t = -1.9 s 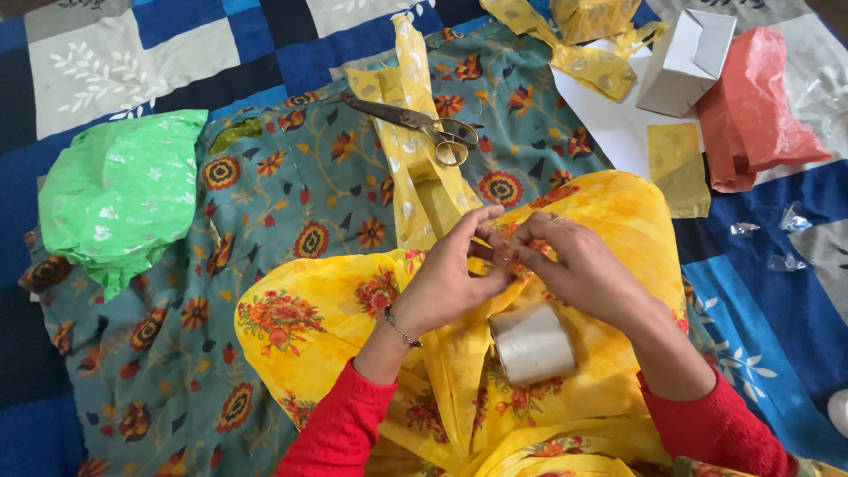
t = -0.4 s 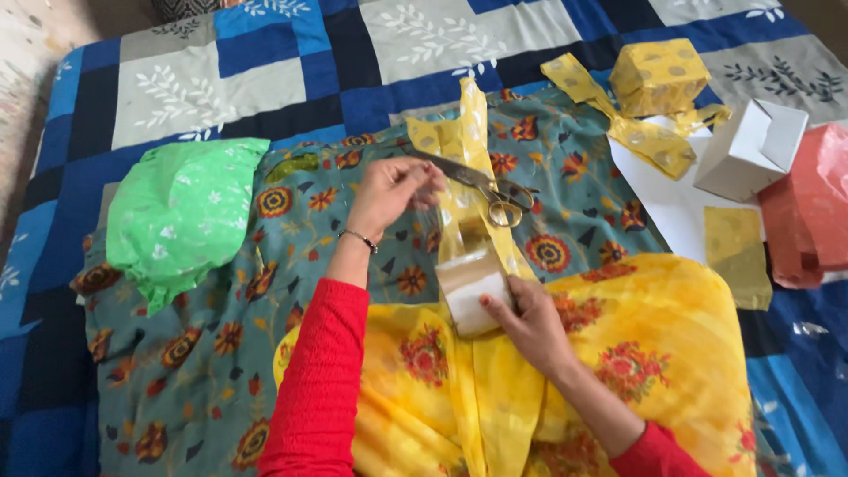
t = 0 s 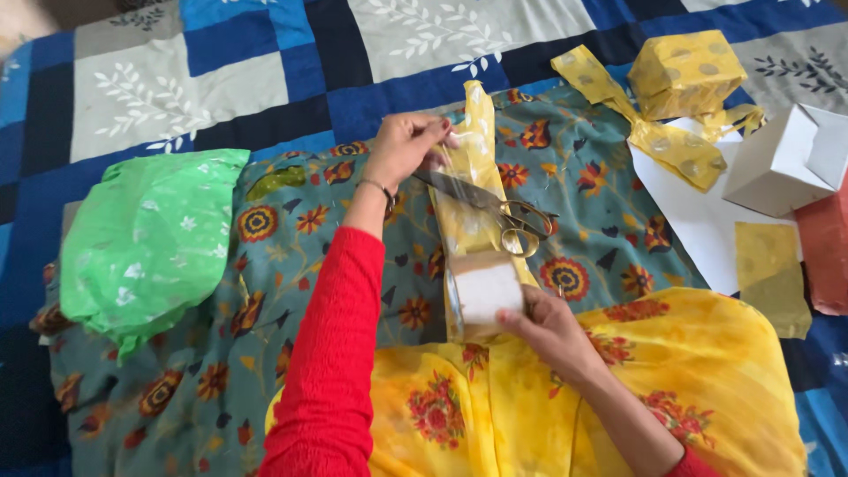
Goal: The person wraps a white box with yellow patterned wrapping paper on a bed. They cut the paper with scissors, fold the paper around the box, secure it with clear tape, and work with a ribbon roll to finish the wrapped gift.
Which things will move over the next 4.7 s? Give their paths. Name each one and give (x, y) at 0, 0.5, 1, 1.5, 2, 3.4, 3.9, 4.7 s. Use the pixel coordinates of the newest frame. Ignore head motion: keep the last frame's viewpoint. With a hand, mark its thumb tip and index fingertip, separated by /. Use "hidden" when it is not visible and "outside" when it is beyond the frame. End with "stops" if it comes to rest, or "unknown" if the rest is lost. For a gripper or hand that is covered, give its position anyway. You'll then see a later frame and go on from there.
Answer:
roll of clear tape: (486, 294) (506, 309) (502, 343) (508, 360) outside outside stops
metal scissors: (493, 205) (493, 205) (493, 205) (493, 205) (493, 205) (478, 217) (758, 396) (704, 470)
left hand: (446, 125)/(456, 133) (452, 110)/(459, 120) (444, 108)/(450, 121) (445, 76)/(453, 90) (446, 203)/(459, 211) (431, 230)/(445, 234) (448, 226)/(463, 230) (452, 229)/(467, 231)
right hand: (505, 310)/(498, 306) (526, 301)/(523, 304) (519, 301)/(510, 316) (524, 348)/(525, 347) outside/(581, 469) (512, 242)/(523, 200) outside/(795, 374) (753, 465)/(725, 408)

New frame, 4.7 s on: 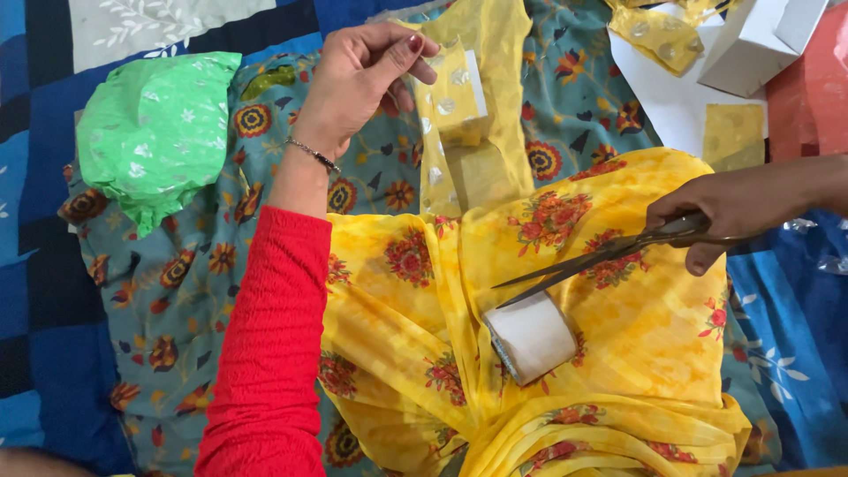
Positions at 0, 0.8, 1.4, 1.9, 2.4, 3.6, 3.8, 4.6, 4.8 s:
metal scissors: (628, 245) (606, 252) (617, 272) (682, 321) (628, 279) hidden hidden hidden hidden
yellow dotted wrapping paper sheet: (470, 113) (470, 113) (470, 113) (470, 113) (482, 103) (442, 101) (442, 97) stops
small white box: (458, 95) (458, 95) (458, 95) (458, 95) (458, 95) (447, 109) stops
strip of clear tape: hidden hidden (435, 164) (383, 98) (349, 76) (419, 103) (421, 101) (430, 112) (430, 101)
left hand: (413, 40)/(429, 52) (406, 46)/(424, 56) (391, 39)/(409, 49) (368, 27)/(390, 39) (334, 33)/(353, 45) (421, 102)/(431, 107) (426, 103)/(433, 106) (429, 99)/(435, 102) (426, 85)/(438, 93)
right hand: (688, 279)/(671, 243) (648, 274)/(652, 258) (691, 317)/(657, 252) (735, 390)/(725, 347) (534, 90)/(558, 83) (464, 88)/(461, 77) (457, 100)/(455, 86) (440, 104)/(439, 89) (459, 106)/(446, 90)

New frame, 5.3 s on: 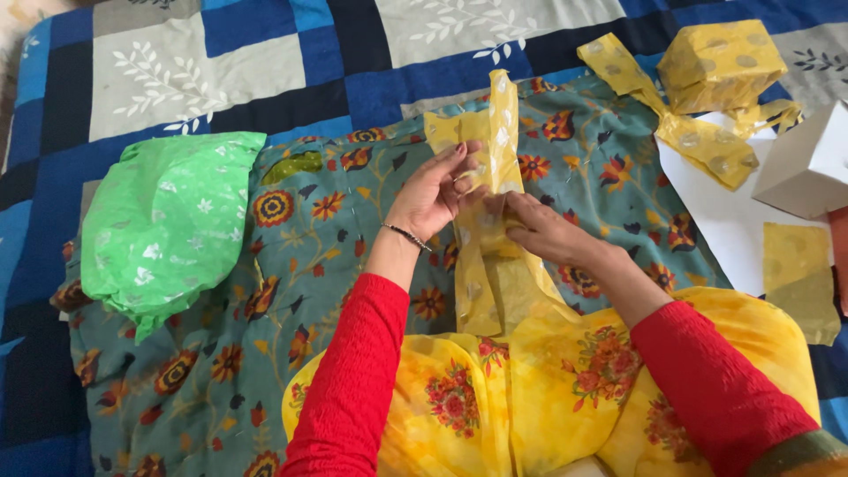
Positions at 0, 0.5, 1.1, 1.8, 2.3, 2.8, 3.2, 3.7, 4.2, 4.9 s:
roll of clear tape: (578, 469) (578, 469) (578, 469) (578, 469) (578, 469) outside outside stops
yellow dotted wrapping paper sheet: (493, 205) (494, 204) (498, 201) (502, 207) (493, 223) (500, 224) (496, 225) (490, 204) stops
strip of clear tape: (470, 179) (425, 119) (416, 83) (422, 222) (525, 320) (535, 306) (535, 310) (530, 315) stops
left hand: (459, 147)/(479, 145) (424, 124)/(430, 102) (416, 90)/(419, 71) (370, 193)/(389, 185) (550, 428)/(575, 413) outside (440, 212)/(395, 179) (456, 202)/(452, 190) (451, 216)/(453, 187) (470, 230)/(465, 186)
right hand: (514, 231)/(496, 200) (518, 193)/(487, 201) (513, 213)/(513, 228) (512, 221)/(507, 223) (513, 219)/(502, 215) (515, 225)/(505, 222) (514, 231)/(505, 229) (501, 238)/(494, 231) (504, 229)/(499, 229) (503, 238)/(498, 241)

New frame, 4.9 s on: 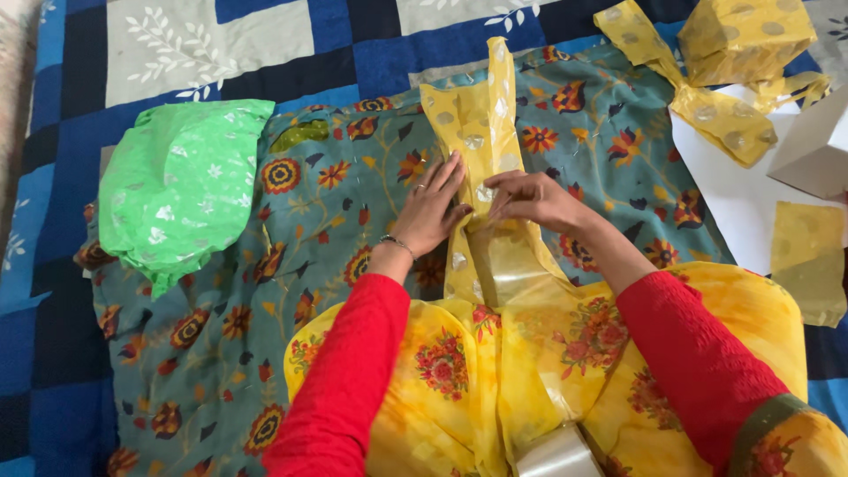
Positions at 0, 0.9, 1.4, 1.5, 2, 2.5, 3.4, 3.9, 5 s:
strip of clear tape: (525, 291) (525, 275) (548, 249) (551, 260) (547, 333) outside (542, 365) hidden (547, 201)
left hand: (468, 208)/(463, 164) (454, 208)/(484, 169) stops
right hand: (500, 215)/(495, 218) (500, 193)/(500, 193) (548, 173)/(575, 150) (531, 172)/(550, 152) (586, 248)/(582, 223) (595, 386)/(525, 376) (538, 249)/(530, 221) (540, 165)/(519, 145) (568, 172)/(551, 180)

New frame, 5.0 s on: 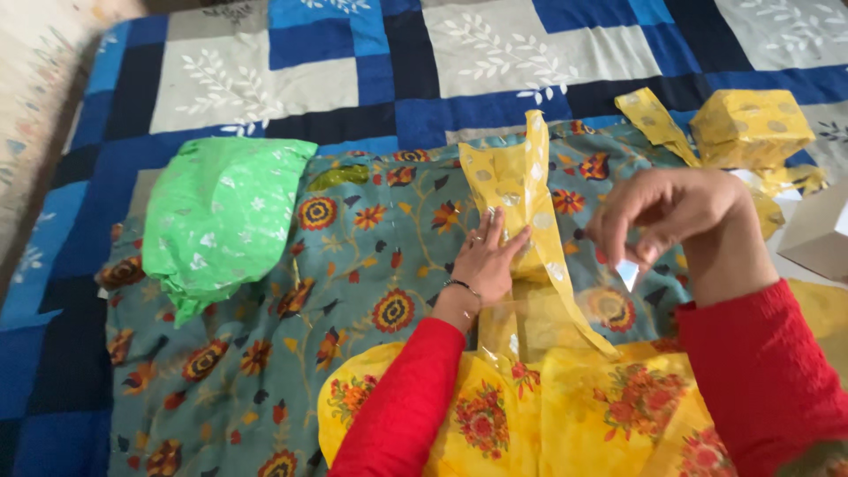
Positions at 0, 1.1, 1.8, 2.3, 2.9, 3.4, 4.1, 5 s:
strip of clear tape: (625, 273) hidden (598, 306) (554, 300) (525, 295) (528, 239) (528, 243) (515, 234)
right hand: (650, 249)/(630, 253) (739, 346)/(756, 364) (653, 326)/(627, 310) (713, 284)/(680, 274) (529, 206)/(517, 199) (521, 179)/(508, 178) (518, 195)/(503, 177) (555, 240)/(530, 228)

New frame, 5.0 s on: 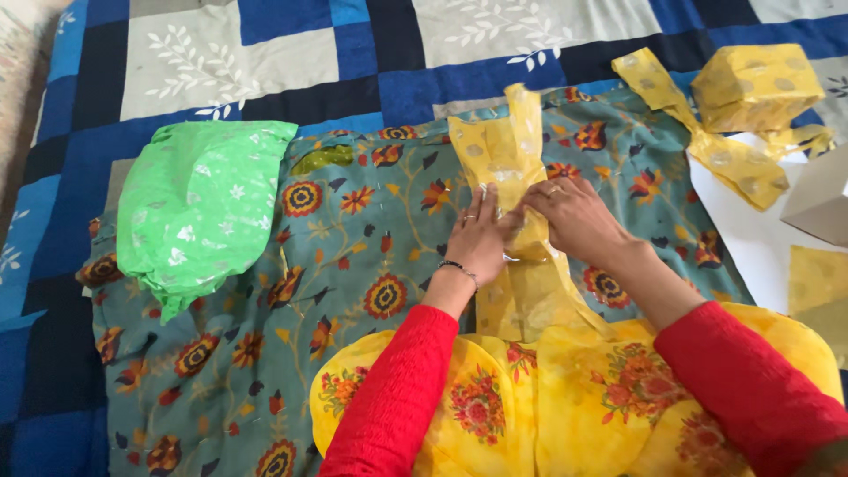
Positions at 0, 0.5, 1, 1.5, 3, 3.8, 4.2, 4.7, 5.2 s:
left hand: (501, 252)/(521, 205) (494, 239)/(523, 206) (499, 238)/(513, 219) (500, 248)/(509, 227) (508, 246)/(508, 238) (509, 237)/(505, 226) (515, 243)/(508, 226) (512, 249)/(510, 232) (506, 266)/(505, 241)
right hand: (553, 211)/(526, 199) (543, 235)/(539, 200) (542, 238)/(551, 185) (562, 227)/(565, 190) (542, 237)/(539, 217) (527, 215)/(515, 162) (516, 219)/(495, 193) (528, 202)/(496, 173) (564, 234)/(546, 196)

